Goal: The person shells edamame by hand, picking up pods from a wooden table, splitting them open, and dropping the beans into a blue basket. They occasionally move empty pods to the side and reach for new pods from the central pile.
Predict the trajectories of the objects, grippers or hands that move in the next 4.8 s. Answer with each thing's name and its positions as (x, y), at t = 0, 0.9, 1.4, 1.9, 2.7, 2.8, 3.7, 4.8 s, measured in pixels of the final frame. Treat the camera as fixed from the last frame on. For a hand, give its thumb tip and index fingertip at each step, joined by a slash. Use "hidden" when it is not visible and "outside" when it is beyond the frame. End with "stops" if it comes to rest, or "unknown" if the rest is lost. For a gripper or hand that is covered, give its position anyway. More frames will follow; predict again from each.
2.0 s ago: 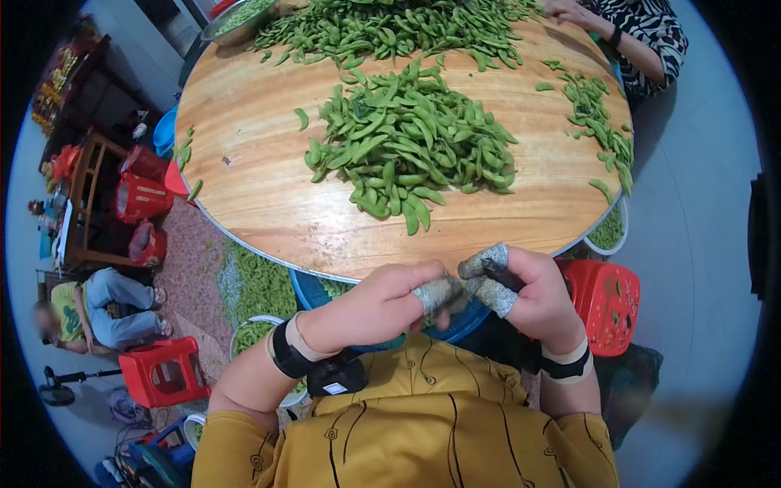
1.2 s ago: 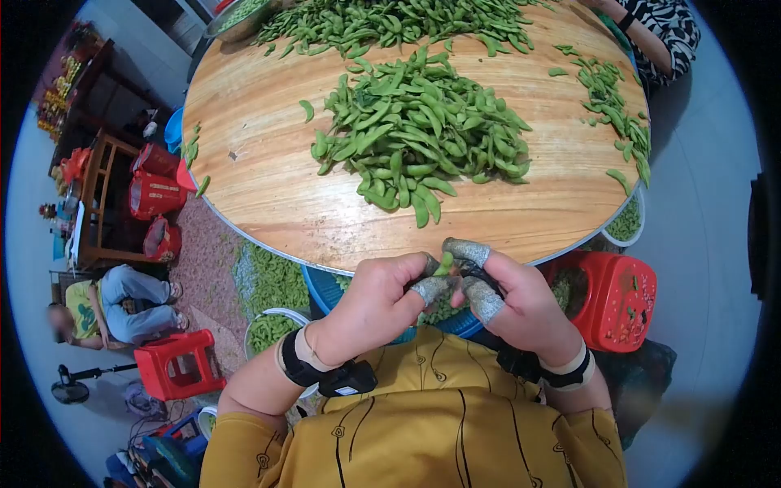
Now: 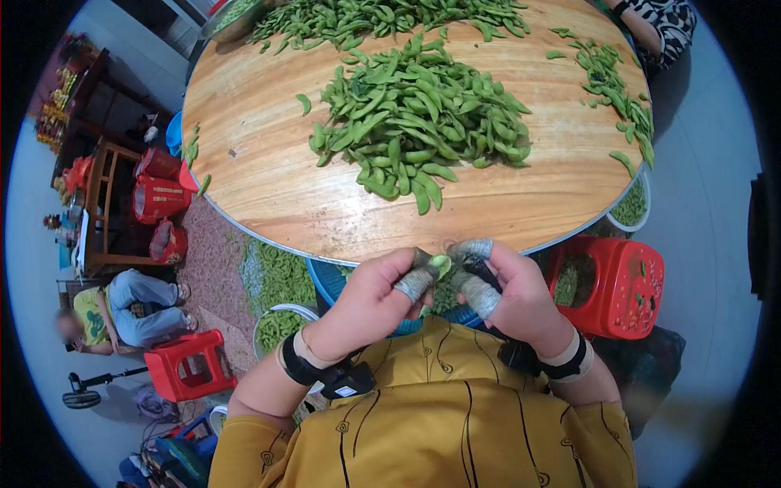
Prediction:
green edamame pod: (439, 264) (428, 293) hidden hidden hidden hidden hidden hidden
green edamame pod: hidden hidden hidden (429, 226) (434, 259) (431, 261) (440, 256) (416, 267)
left hand: (427, 282)/(437, 281) (418, 324)/(416, 317) (358, 324)/(351, 310) (420, 256)/(442, 243) (423, 285)/(426, 277) (419, 282)/(415, 266) (421, 280)/(430, 270) (397, 289)/(402, 288)
right hand: (461, 280)/(451, 256) (439, 313)/(438, 304) (456, 183)/(460, 160) (459, 265)/(451, 234) (456, 281)/(425, 259) (455, 284)/(425, 259) (456, 271)/(447, 250) (449, 297)/(458, 281)

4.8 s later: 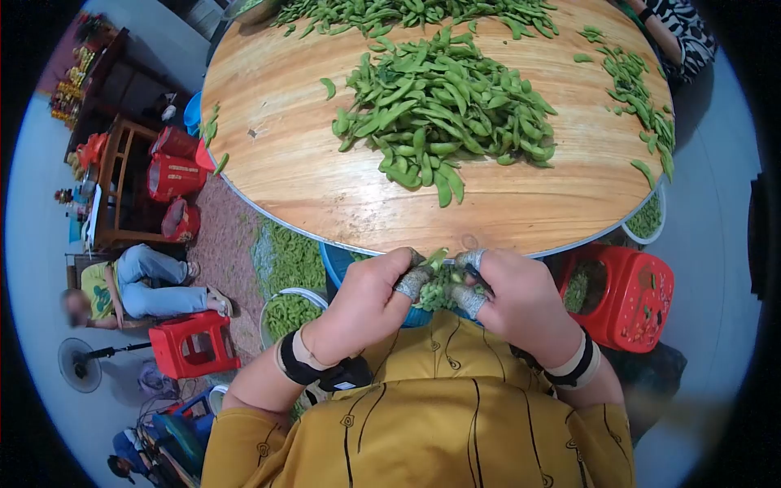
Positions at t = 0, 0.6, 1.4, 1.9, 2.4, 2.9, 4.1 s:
green edamame pod: (434, 260) (410, 306) hidden hidden hidden hidden hidden
green edamame pod: (455, 185) (455, 185) (466, 219) (468, 231) (470, 261) (452, 251) (432, 292)
left hand: (413, 280)/(418, 279) (388, 327)/(381, 318) (458, 235)/(474, 229) (439, 261)/(473, 241) (450, 274)/(460, 286) (445, 273)/(445, 260) (408, 313)/(420, 304)
right hand: (465, 292)/(475, 277) (448, 316)/(446, 299) (476, 260)/(475, 239) (502, 274)/(476, 225) (495, 273)/(464, 253) (479, 277)/(451, 248) (451, 304)/(461, 281)

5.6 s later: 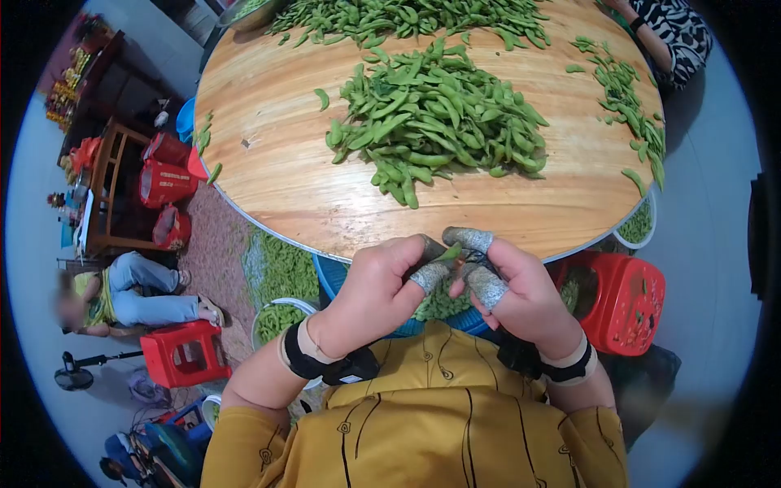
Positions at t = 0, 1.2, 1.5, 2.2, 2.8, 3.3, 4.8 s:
green edamame pod: (449, 254) (452, 273) (452, 306) (448, 286) (442, 286) (442, 279) (445, 304)
left hand: (428, 268)/(439, 258) (419, 295)/(430, 276) (437, 304)/(453, 308) (427, 291)/(438, 306) (427, 296)/(434, 301) (420, 302)/(429, 292) (443, 316)/(445, 308)
right hand: (476, 279)/(451, 240) (475, 281)/(445, 266) (479, 298)/(449, 289) (454, 292)/(441, 286) (456, 288)/(449, 281) (457, 290)/(459, 263) (462, 300)/(461, 294)

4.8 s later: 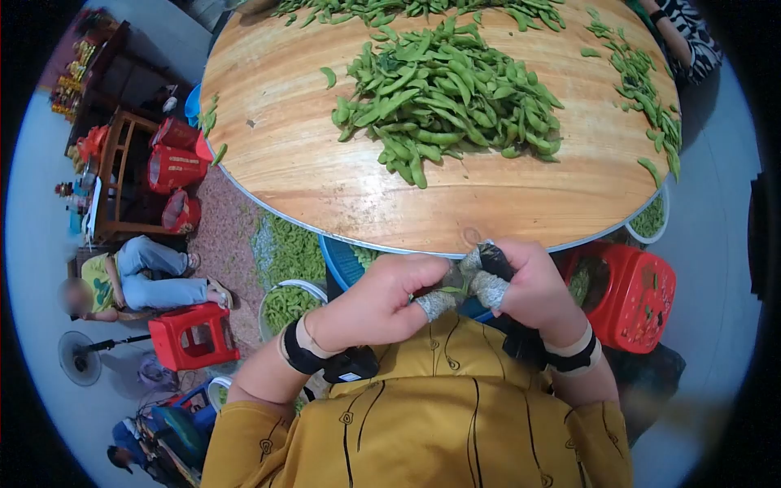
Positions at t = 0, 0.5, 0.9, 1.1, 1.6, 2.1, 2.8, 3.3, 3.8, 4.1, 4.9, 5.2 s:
green edamame pod: (451, 289) (426, 284) hidden hidden hidden hidden hidden hidden hidden hidden hidden hidden
green edamame pod: (419, 173) (419, 173) (419, 173) (417, 171) (463, 249) (463, 219) (441, 253) (456, 254) (460, 256) (447, 233) (441, 239) (439, 242)
left hand: (448, 302)/(452, 293) (399, 297)/(414, 284) (291, 316)/(300, 297) (307, 320)/(307, 296) (430, 238)/(444, 247) (445, 239)/(457, 232) (445, 267)/(439, 258) (451, 274)/(454, 259) (452, 266)/(479, 250) (432, 246)/(452, 218) (408, 241)/(425, 229) (432, 260)/(452, 245)
right hand: (469, 286)/(468, 280) (460, 287)/(452, 270) (436, 275)/(428, 258) (429, 191)/(427, 172) (468, 251)/(461, 228) (494, 259)/(475, 210) (489, 283)/(466, 262) (502, 294)/(490, 272) (499, 294)/(477, 274) (481, 255)/(463, 254) (464, 293)/(436, 258) (478, 288)/(472, 251)

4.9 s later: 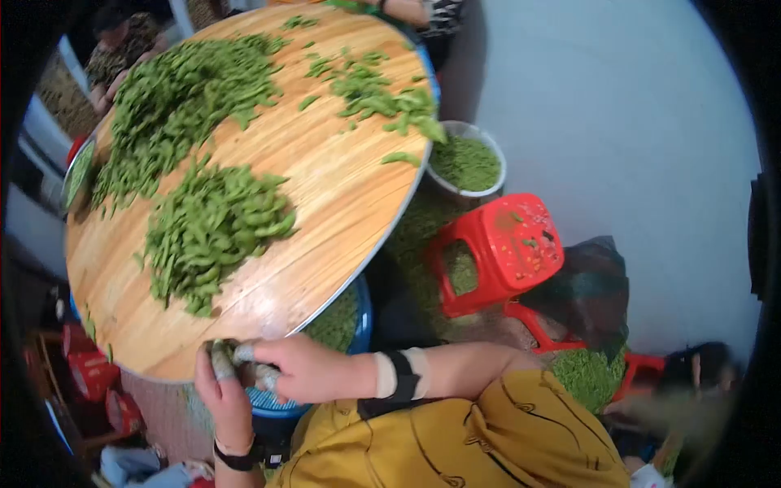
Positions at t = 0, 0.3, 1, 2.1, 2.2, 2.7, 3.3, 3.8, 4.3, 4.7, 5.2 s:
green edamame pod: (242, 346) (238, 349) (248, 365) (282, 399) (264, 387) (253, 376) hidden hidden hidden hidden hidden
green edamame pod: (203, 312) (203, 312) (203, 312) (203, 312) (203, 312) (203, 312) (203, 312) (213, 320) (226, 328) (301, 322) hidden
left hand: (223, 360)/(229, 345) (241, 364)/(248, 347) (231, 356)/(246, 347) (264, 396)/(270, 386) (250, 390)/(254, 374) (252, 391)/(240, 370) (235, 433)/(233, 418) (203, 379)/(190, 359) (193, 338)/(187, 324) (184, 335)/(182, 318) (205, 346)/(211, 330)
right hand: (273, 375)/(239, 362) (275, 367)/(256, 345) (269, 374)/(258, 362) (284, 376)/(277, 362) (272, 382)/(270, 365) (278, 383)/(269, 369) (266, 394)/(259, 384) (219, 322)/(220, 310) (232, 330)/(235, 323) (311, 322)/(311, 312) (323, 355)/(315, 338)

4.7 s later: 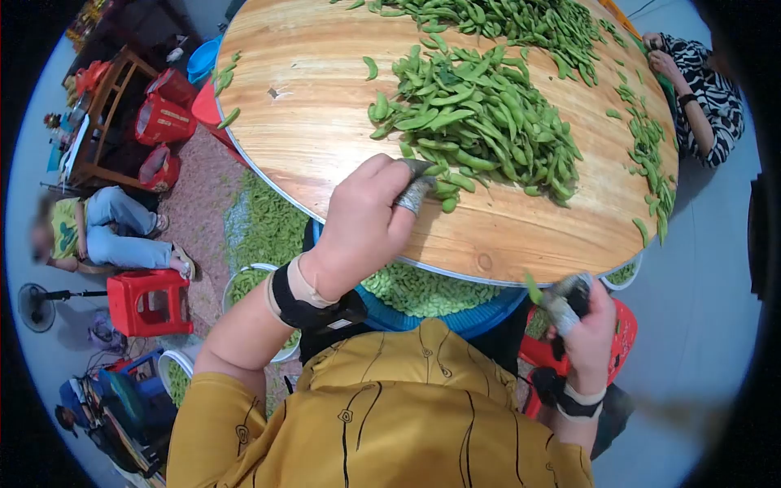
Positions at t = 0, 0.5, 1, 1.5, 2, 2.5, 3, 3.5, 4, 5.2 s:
green edamame pod: hidden (450, 215) (454, 255) (453, 251) (465, 274) (460, 278) (447, 296) hidden hidden hidden
green edamame pod: hidden hidden hidden hidden (451, 255) (451, 255) (451, 255) (451, 255) (452, 263) (466, 277)
left hand: (404, 191)/(419, 174) (431, 227)/(449, 218) (430, 269)/(453, 243) (441, 269)/(454, 261) (450, 291)/(460, 280) (441, 282)/(447, 269) (424, 282)/(440, 289) (372, 325)/(372, 313) (415, 300)/(418, 281) (441, 273)/(456, 287)
right hand: (550, 300)/(556, 292) (514, 326)/(522, 308) (473, 257)/(468, 249) (501, 295)/(488, 254) (494, 306)/(477, 263) (484, 306)/(464, 268) (456, 315)/(450, 287) (440, 331)/(442, 320) (454, 278)/(447, 267) (473, 306)/(462, 272)

